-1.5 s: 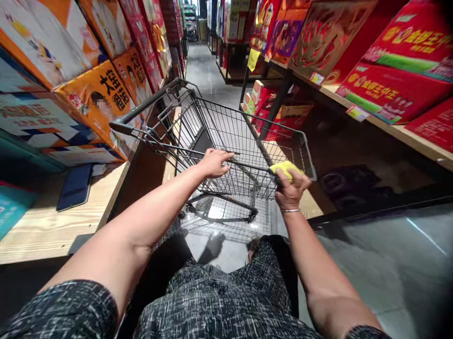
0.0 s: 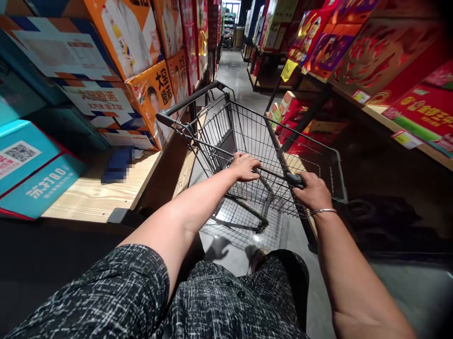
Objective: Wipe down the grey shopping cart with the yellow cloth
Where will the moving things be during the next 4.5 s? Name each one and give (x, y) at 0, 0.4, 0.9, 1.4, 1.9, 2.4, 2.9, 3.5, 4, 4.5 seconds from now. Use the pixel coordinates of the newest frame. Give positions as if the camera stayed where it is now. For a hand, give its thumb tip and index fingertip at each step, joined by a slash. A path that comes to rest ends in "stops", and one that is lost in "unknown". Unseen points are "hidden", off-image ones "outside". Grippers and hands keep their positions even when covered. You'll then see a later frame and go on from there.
grey wire shopping cart: (249, 151) (251, 150) (255, 143) (257, 142) (259, 143) (258, 142) (258, 143) (257, 143) (251, 142) (249, 145)
yellow cloth: (294, 180) (330, 189) (301, 180) (278, 207) (308, 195) (290, 211) (314, 187) (300, 192) (288, 196) (266, 214)
left hand: (258, 175)/(260, 170) (264, 174)/(265, 168) (277, 184)/(283, 171) (275, 179)/(280, 172) (275, 179)/(279, 172) (273, 178)/(279, 172) (274, 179)/(278, 172) (273, 183)/(280, 175) (267, 177)/(262, 170) (259, 192)/(278, 186)
right hand: (296, 187)/(294, 174) (330, 198)/(328, 185) (298, 196)/(294, 181) (281, 215)/(272, 208) (301, 207)/(293, 197) (296, 221)/(287, 210) (312, 201)/(309, 186) unknown

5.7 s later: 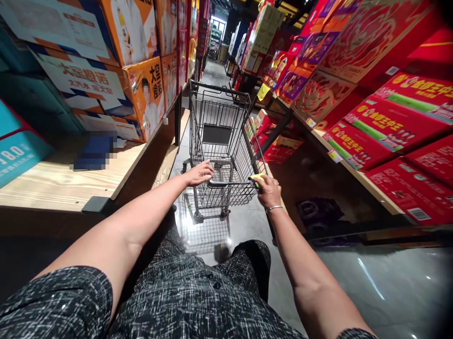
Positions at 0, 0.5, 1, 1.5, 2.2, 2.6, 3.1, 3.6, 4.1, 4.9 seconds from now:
grey wire shopping cart: (219, 153) (218, 153) (216, 152) (217, 152) (217, 151) (216, 152) (214, 150) stops
yellow cloth: (258, 179) (216, 182) (203, 208) (224, 181) (213, 191) (214, 188) (217, 196) (225, 175) (224, 192) (238, 176)
left hand: (213, 178)/(212, 180) (208, 169)/(210, 178) (204, 171)/(201, 177) (205, 171)/(201, 176) (195, 168)/(199, 168) (207, 178)/(208, 171) (198, 186)/(201, 176) (195, 185)/(201, 175) (192, 182)/(197, 174) (193, 182)/(197, 174)
right hand: (261, 191)/(252, 179) (217, 196)/(208, 186) (204, 216)/(195, 214) (223, 190)/(217, 186) (214, 197)/(208, 193) (215, 197)/(208, 192) (219, 200)/(213, 197) (222, 190)/(217, 175) (226, 202)/(218, 198) (239, 186)/(238, 174)

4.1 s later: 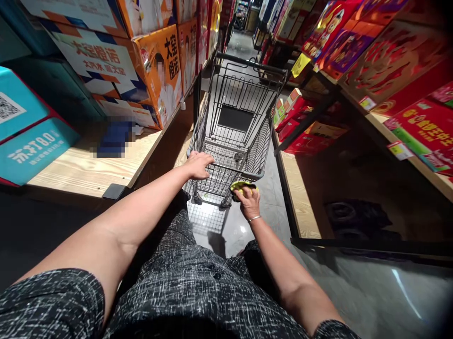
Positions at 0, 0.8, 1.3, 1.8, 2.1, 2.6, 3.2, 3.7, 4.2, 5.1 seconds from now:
grey wire shopping cart: (231, 138) (232, 140) (231, 139) (230, 140) (231, 140) (238, 147) (259, 152) (272, 158) (280, 163) (273, 160)
yellow cloth: (241, 186) (261, 171) (261, 164) (260, 167) (257, 172) (248, 181) (227, 202) (239, 195) (230, 181) (225, 183)
left hand: (207, 174)/(214, 165) (209, 175)/(214, 165) (210, 174)/(221, 166) (213, 172)/(218, 166) (217, 174)/(215, 168) (212, 166)/(204, 167) (233, 177)/(229, 182) (229, 174)/(226, 178) (225, 173)/(227, 176) (215, 167)/(217, 172)
right hand: (243, 197)/(235, 192) (260, 182)/(261, 169) (266, 173)/(259, 159) (267, 172)/(257, 171) (265, 178)/(254, 175) (255, 191)/(245, 180) (228, 213)/(216, 210) (243, 201)/(235, 196) (230, 197)/(223, 178) (224, 196)/(215, 190)

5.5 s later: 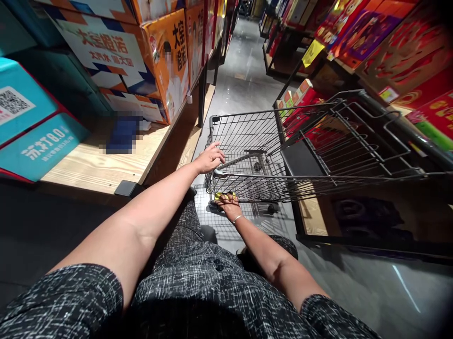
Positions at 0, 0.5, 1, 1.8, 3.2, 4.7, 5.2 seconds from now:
grey wire shopping cart: (280, 155) (284, 157) (285, 152) (280, 151) (277, 148) (272, 145) (274, 143)
yellow cloth: (224, 198) (240, 185) (243, 187) (236, 186) (247, 168) (257, 177) (251, 174)
left hand: (217, 160)/(224, 164) (227, 166)/(233, 164) (229, 166)/(225, 168) (219, 171)/(228, 157) (225, 169)/(239, 153) (228, 166)/(243, 150) (240, 167)/(256, 149)
right hand: (222, 206)/(215, 203) (244, 194)/(234, 190) (246, 194)/(237, 189) (236, 194)/(228, 189) (245, 180)/(240, 170) (259, 183)/(252, 175) (252, 185)/(245, 176)

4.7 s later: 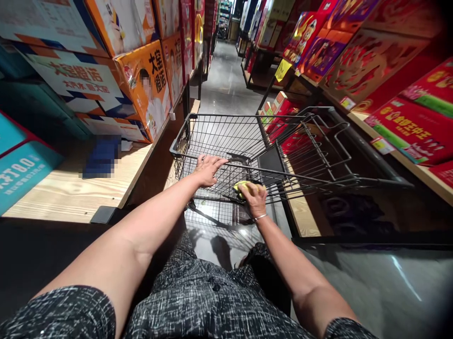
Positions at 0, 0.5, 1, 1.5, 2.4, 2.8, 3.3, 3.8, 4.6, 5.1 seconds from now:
grey wire shopping cart: (253, 155) (255, 154) (252, 154) (252, 154) (248, 152) (246, 151) (248, 150) (247, 150) (251, 150) (245, 150)
yellow cloth: (244, 186) (239, 183) (259, 179) (241, 194) (275, 169) (259, 172) (239, 193) (273, 187) (239, 199) (375, 181)
left hand: (214, 179)/(227, 162) (226, 179)/(239, 161) (219, 175)/(235, 158) (231, 179)/(242, 159) (225, 175)/(234, 154) (222, 174)/(234, 154) (222, 174)/(234, 152) (221, 170)/(230, 152) (238, 177)/(249, 157) (237, 174)/(246, 157)
right hand: (246, 193)/(239, 185) (240, 195)/(234, 186) (261, 185)/(254, 178) (240, 201)/(234, 196) (270, 185)/(269, 168) (258, 182)/(252, 175) (238, 202)/(234, 193) (276, 197)/(268, 191) (237, 204)/(231, 200) (357, 192)/(367, 177)

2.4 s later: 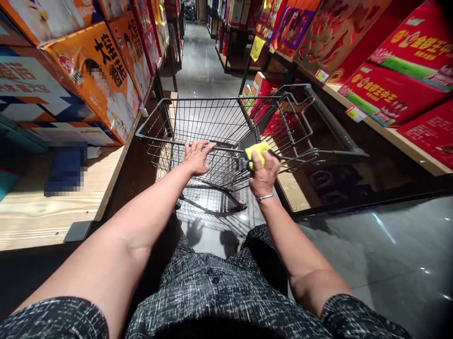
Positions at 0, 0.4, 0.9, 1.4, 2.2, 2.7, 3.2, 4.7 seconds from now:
grey wire shopping cart: (228, 139) (226, 139) (228, 137) (228, 138) (231, 137) (225, 138) (227, 142) (212, 149)
yellow cloth: (257, 153) (242, 158) (229, 182) (259, 171) (229, 188) (348, 148) (291, 147) (260, 194)
left hand: (209, 167)/(215, 144) (206, 166)/(215, 144) (206, 166)/(215, 142) (204, 163)/(210, 143) (222, 166)/(230, 144) (221, 164)/(228, 145) (223, 166)/(227, 145) (237, 170)/(241, 166)
right hand: (254, 170)/(251, 153) (242, 168)/(236, 163) (229, 191)/(224, 184) (263, 180)/(255, 175) (228, 193)/(221, 191) (334, 162)/(341, 146) (279, 156)/(272, 154) (264, 209)/(245, 193)

